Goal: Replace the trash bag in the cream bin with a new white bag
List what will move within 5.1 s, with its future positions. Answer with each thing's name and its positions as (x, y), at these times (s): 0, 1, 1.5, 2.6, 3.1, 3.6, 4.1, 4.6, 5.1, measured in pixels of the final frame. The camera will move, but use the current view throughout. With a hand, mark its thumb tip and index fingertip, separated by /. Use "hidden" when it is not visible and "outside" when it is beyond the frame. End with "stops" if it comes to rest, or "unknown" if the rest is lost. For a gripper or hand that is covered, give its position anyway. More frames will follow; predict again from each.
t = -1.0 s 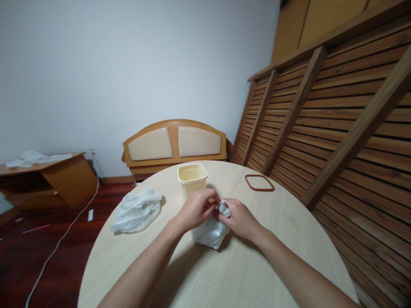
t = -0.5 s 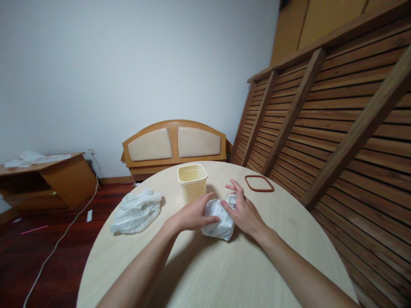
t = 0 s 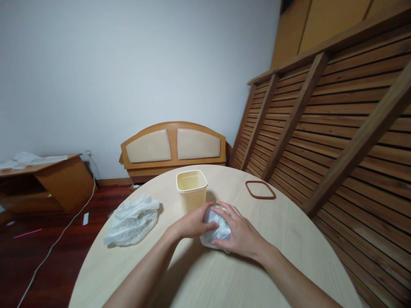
knotted white trash bag: (216, 229) (226, 208) (264, 203) (281, 206) stops
left hand: (218, 227)/(217, 204) (216, 221)/(215, 202) (216, 236)/(219, 222) (214, 246)/(218, 234) (212, 246)/(216, 231) (213, 247)/(218, 236) (210, 242)/(219, 226) (209, 249)/(218, 232) (167, 203)/(169, 210)
right hand: (216, 243)/(211, 209) (227, 217)/(226, 204) (260, 204)/(269, 195) (220, 209)/(221, 202) (217, 229)/(216, 213) (217, 227)/(215, 213) (217, 210)/(213, 199) (217, 216)/(214, 205) (218, 217)/(215, 207)

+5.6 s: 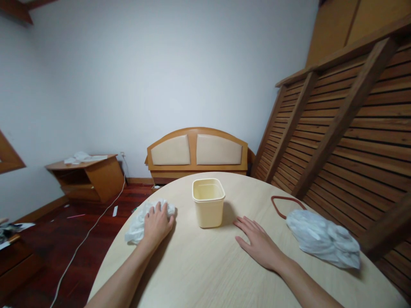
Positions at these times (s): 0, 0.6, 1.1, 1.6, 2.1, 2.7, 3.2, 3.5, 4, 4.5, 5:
loose translucent white plastic bag: (144, 222) (162, 216) (178, 217) (179, 222) (181, 221) (191, 229) (199, 245) (213, 253) (252, 257) (238, 249) (227, 251)
small cream plastic bin: (209, 203) (209, 203) (209, 203) (209, 201) (213, 204) (221, 199) (239, 203) stops
left hand: (172, 214)/(167, 205) (184, 217)/(185, 208) (186, 199)/(185, 193) (186, 213)/(187, 198) (179, 226)/(183, 202) (195, 236)/(196, 218) (200, 236)/(205, 237) (218, 217)/(216, 219) (236, 223)/(223, 196) (218, 199)/(216, 201) (220, 200)/(210, 209)
right hand: (237, 237)/(235, 224) (238, 230)/(236, 222) (229, 197)/(226, 186) (219, 200)/(215, 201) (220, 204)/(219, 205) (228, 197)/(225, 197) (230, 202)/(225, 198) (223, 232)/(215, 215) (238, 195)/(233, 192) (242, 203)/(236, 191) (239, 211)/(237, 211)

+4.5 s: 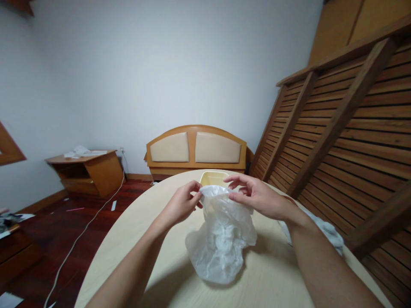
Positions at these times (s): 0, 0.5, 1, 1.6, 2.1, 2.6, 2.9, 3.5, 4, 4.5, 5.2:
loose translucent white plastic bag: (221, 235) (211, 238) (206, 233) (194, 223) (204, 244) (211, 248) (212, 247) (217, 263) (210, 257) (212, 248) (230, 229)
left hand: (206, 191)/(205, 193) (206, 190)/(197, 199) (205, 201)/(204, 196) (172, 187)/(176, 183) (203, 220)/(196, 204) (202, 209)/(205, 205) (206, 229)/(206, 211) (203, 255)/(207, 237) (203, 219)/(201, 220) (209, 201)/(205, 203) (210, 231)/(215, 193)
right hand: (227, 194)/(223, 183) (226, 202)/(225, 203) (219, 215)/(213, 211) (245, 209)/(241, 211) (235, 221)/(237, 224) (227, 222)/(227, 214) (231, 225)/(235, 224) (225, 227)/(218, 218) (225, 233)/(219, 228) (224, 216)/(225, 213) (236, 183)/(235, 183)

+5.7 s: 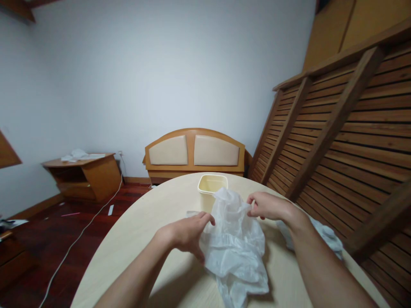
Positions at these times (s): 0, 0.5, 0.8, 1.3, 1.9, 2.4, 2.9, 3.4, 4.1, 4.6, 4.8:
loose translucent white plastic bag: (234, 246) (234, 248) (214, 249) (227, 248) (253, 254) (231, 260) (229, 262) (217, 262) (227, 264) (222, 260) (223, 264)
left hand: (203, 267)/(214, 228) (198, 234)/(209, 227) (201, 202)/(203, 206) (212, 206)/(206, 197) (236, 242)/(221, 209) (207, 216)/(218, 210) (219, 217)/(218, 206) (211, 209)/(214, 203) (214, 235)/(207, 220) (184, 228)/(191, 226) (203, 237)/(198, 221)
right hand: (252, 215)/(249, 212) (239, 202)/(238, 203) (220, 223)/(219, 199) (241, 193)/(241, 202) (251, 199)/(245, 201) (229, 223)/(234, 223) (231, 221)/(225, 226) (214, 225)/(214, 197) (231, 211)/(232, 209) (259, 226)/(250, 224) (250, 226)/(238, 215)

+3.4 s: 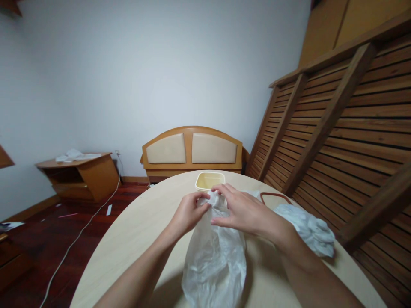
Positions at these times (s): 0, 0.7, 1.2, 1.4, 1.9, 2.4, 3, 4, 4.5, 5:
loose translucent white plastic bag: (215, 255) (225, 257) (220, 254) (220, 258) (222, 257) (230, 254) (226, 257) (211, 178) (216, 191) (220, 209)
left hand: (209, 205)/(212, 199) (212, 230)/(205, 216) (183, 224)/(189, 223) (202, 232)/(196, 217) (192, 243)/(199, 211) (203, 236)/(208, 229) (207, 253)/(221, 230) (207, 183)/(208, 176) (213, 197)/(210, 196) (210, 193)/(205, 199)
right hand: (212, 220)/(211, 193) (228, 206)/(229, 205) (255, 220)/(246, 219) (246, 221)/(235, 211) (248, 216)/(241, 213) (249, 227)/(236, 218) (241, 255)/(230, 254) (214, 179)/(213, 178) (222, 189)/(217, 187) (218, 200)/(213, 185)

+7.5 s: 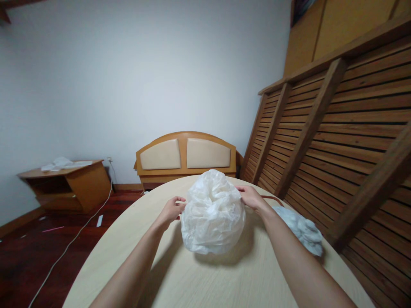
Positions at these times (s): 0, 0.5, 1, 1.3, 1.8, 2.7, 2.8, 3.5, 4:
loose translucent white plastic bag: (213, 212) (213, 221) (214, 221) (208, 218) (210, 220) (213, 219) (214, 220) (208, 229) (207, 228)
left hand: (190, 205)/(186, 203) (195, 197)/(195, 196) (199, 210)/(197, 211) (199, 209)/(196, 211) (200, 209)/(198, 211) (205, 215)/(205, 214) (206, 214)/(207, 210) (186, 211)/(185, 196) (179, 206)/(181, 196)
right hand: (231, 194)/(226, 193) (229, 189)/(231, 196) (241, 194)/(238, 190) (218, 211)/(214, 202) (213, 213)/(211, 203) (220, 208)/(216, 208) (225, 206)/(220, 208) (227, 203)/(223, 199) (219, 198)/(218, 196)

